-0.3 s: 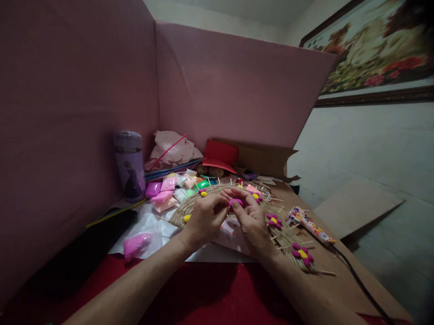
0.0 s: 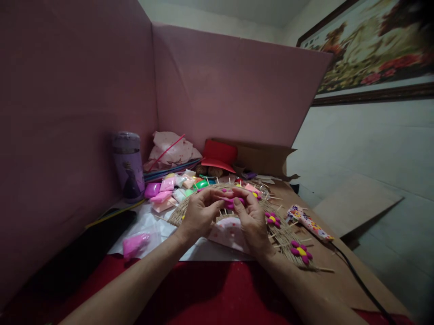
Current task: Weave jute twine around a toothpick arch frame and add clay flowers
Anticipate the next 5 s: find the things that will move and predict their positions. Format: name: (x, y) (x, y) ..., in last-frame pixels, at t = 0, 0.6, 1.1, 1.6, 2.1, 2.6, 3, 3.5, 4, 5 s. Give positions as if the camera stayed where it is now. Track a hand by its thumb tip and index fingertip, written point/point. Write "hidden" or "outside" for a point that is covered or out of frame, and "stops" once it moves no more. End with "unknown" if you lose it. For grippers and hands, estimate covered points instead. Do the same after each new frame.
magenta clay lump: (232, 203) (230, 206) (233, 206) (233, 207) (236, 204) (238, 209) (238, 211) (248, 209) stops
left hand: (229, 201)/(228, 199) (231, 210)/(236, 202) (230, 203)/(227, 208) (234, 205)/(227, 210) (222, 194)/(219, 201) (214, 188)/(213, 194) (220, 195)/(220, 200) (213, 192)/(214, 195) (220, 200)/(215, 199) (224, 200)/(222, 201)
right hand: (236, 198)/(233, 190) (236, 198)/(231, 191) (238, 196)/(232, 193) (237, 197)/(231, 196) (245, 197)/(234, 195) (226, 204)/(229, 199) (222, 206)/(226, 210) (236, 200)/(237, 209) (230, 204)/(234, 209) (231, 202)/(231, 204)

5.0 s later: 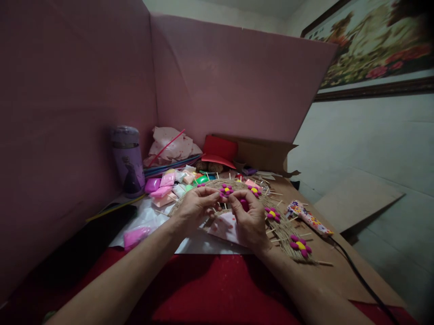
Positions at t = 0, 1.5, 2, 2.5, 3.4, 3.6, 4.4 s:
magenta clay lump: (244, 205) (237, 203) (240, 209) (243, 210) (241, 208) (240, 212) (241, 215)
small magenta clay petal: (224, 198) (218, 191) (222, 192) (222, 195) (217, 193) (224, 198) (219, 193)
right hand: (231, 196)/(230, 199) (236, 205)/(232, 195) (236, 190)/(234, 200) (238, 191)/(234, 192) (241, 189)/(236, 203) (236, 191)/(233, 197) (234, 193)/(230, 194)

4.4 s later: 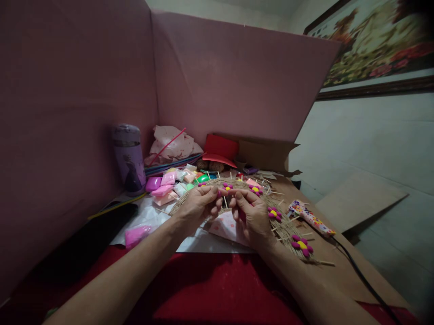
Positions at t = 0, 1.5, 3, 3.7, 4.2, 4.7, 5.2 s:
magenta clay lump: (242, 214) (252, 206) (247, 209) (247, 209) (233, 188) hidden hidden
small magenta clay petal: (220, 191) (221, 194) (225, 195) (202, 181) (201, 183) (200, 185) (199, 186)
left hand: (222, 188)/(228, 194) (224, 192)/(223, 193) (229, 191)/(223, 203) (205, 174)/(205, 184) (195, 178)/(197, 178) (192, 188)/(201, 179) (193, 190)/(201, 181)
right hand: (236, 192)/(231, 193) (236, 193)/(233, 198) (228, 200)/(226, 197) (228, 198)/(227, 196) (217, 186)/(218, 188) (209, 183)/(209, 183) (209, 184)/(209, 184)

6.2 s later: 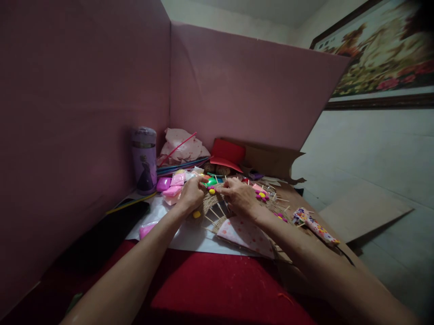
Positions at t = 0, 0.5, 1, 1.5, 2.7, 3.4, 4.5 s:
magenta clay lump: hidden hidden hidden hidden hidden (243, 186) (245, 199)
left hand: (201, 191)/(208, 182) (201, 190)/(208, 182) (203, 189)/(208, 182) (204, 188)/(209, 182) (205, 190)/(208, 183) (202, 190)/(209, 182) (239, 204)/(243, 205)
right hand: (226, 194)/(214, 192) (223, 193)/(216, 192) (223, 193)/(215, 191) (225, 195)/(217, 193) (222, 189)/(213, 188) (228, 179)/(225, 176) (246, 194)/(240, 189)

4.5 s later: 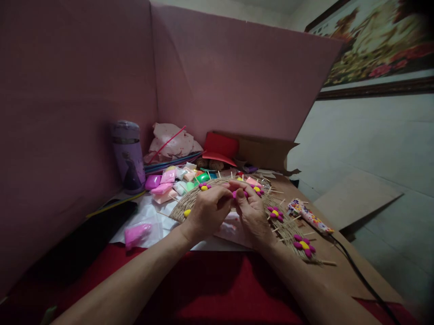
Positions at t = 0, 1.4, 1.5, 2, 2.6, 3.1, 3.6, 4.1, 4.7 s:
magenta clay lump: (237, 194) (243, 194) (241, 199) (245, 217) hidden hidden hidden hidden (251, 208)
left hand: (231, 199)/(234, 200) (223, 183)/(224, 189) (221, 181)/(222, 188) (228, 192)/(228, 194) (228, 195)/(225, 194) (227, 194)/(225, 190) (228, 193)/(227, 194) stops
right hand: (237, 189)/(231, 184) (250, 182)/(242, 186) (247, 184)/(240, 190) (246, 186)/(240, 203) (237, 190)/(233, 192) (243, 188)/(233, 195) (240, 192)/(234, 200) (239, 191)/(243, 203) (233, 196)/(233, 197)

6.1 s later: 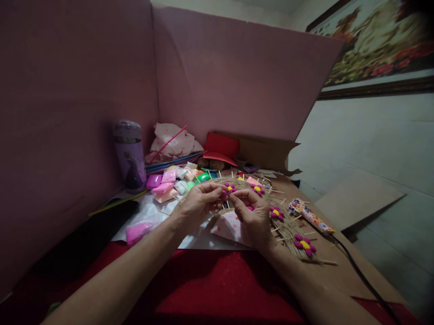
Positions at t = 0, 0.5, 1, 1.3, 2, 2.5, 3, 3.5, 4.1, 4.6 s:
left hand: (226, 191)/(227, 191) (227, 196)/(226, 191) (227, 190)/(224, 205) (226, 189)/(224, 202) (227, 189)/(223, 203) (228, 190)/(223, 204) (226, 186)/(222, 200) (197, 178)/(198, 177) (193, 184)/(199, 179) (191, 186)/(199, 179)
right hand: (231, 197)/(231, 198) (227, 199)/(230, 194) (226, 201)/(228, 196) (226, 200)/(227, 196) (226, 199)/(227, 196) (226, 201)/(226, 197) (226, 202)/(225, 199) (214, 192)/(214, 192) (211, 194)/(211, 194) (210, 194)/(212, 194)

